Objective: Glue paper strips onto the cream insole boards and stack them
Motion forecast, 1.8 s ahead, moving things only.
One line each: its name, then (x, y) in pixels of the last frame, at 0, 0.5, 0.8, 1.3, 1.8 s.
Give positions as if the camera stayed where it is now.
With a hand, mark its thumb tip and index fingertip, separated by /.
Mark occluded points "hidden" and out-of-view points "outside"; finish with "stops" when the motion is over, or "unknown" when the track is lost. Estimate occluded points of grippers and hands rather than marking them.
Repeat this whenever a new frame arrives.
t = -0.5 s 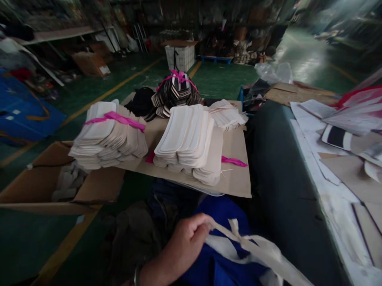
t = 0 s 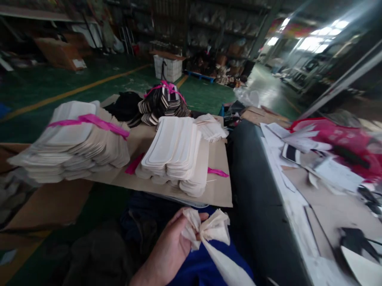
cream fabric strip: (207, 230) (219, 240) (247, 251) (260, 262) (252, 268)
left hand: (191, 213)/(198, 214) (208, 221)/(214, 213) (222, 223)/(230, 226) (271, 261)/(259, 270) outside

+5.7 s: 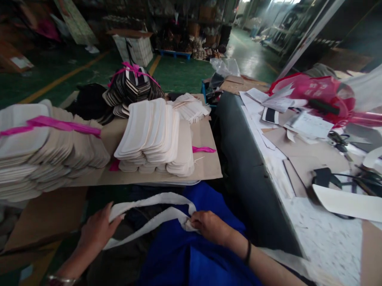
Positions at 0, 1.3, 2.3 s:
cream fabric strip: (167, 208) (205, 199) (215, 140)
left hand: (125, 210)/(122, 200) (199, 210)/(200, 217) (202, 143)/(202, 147)
right hand: (196, 224)/(193, 231) (215, 214)/(210, 208) (220, 146)/(216, 149)

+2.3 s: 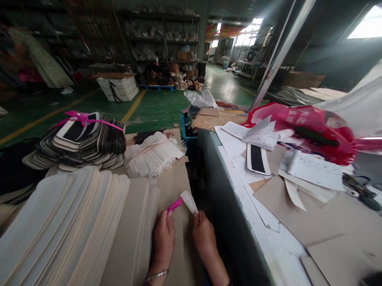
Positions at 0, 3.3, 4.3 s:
cream fabric strip: (189, 202) hidden (172, 222)
left hand: (170, 212)/(172, 215) (162, 211)/(167, 205) (168, 222)/(168, 217)
right hand: (196, 213)/(192, 218) (169, 217)/(167, 218) (175, 214)/(174, 216)

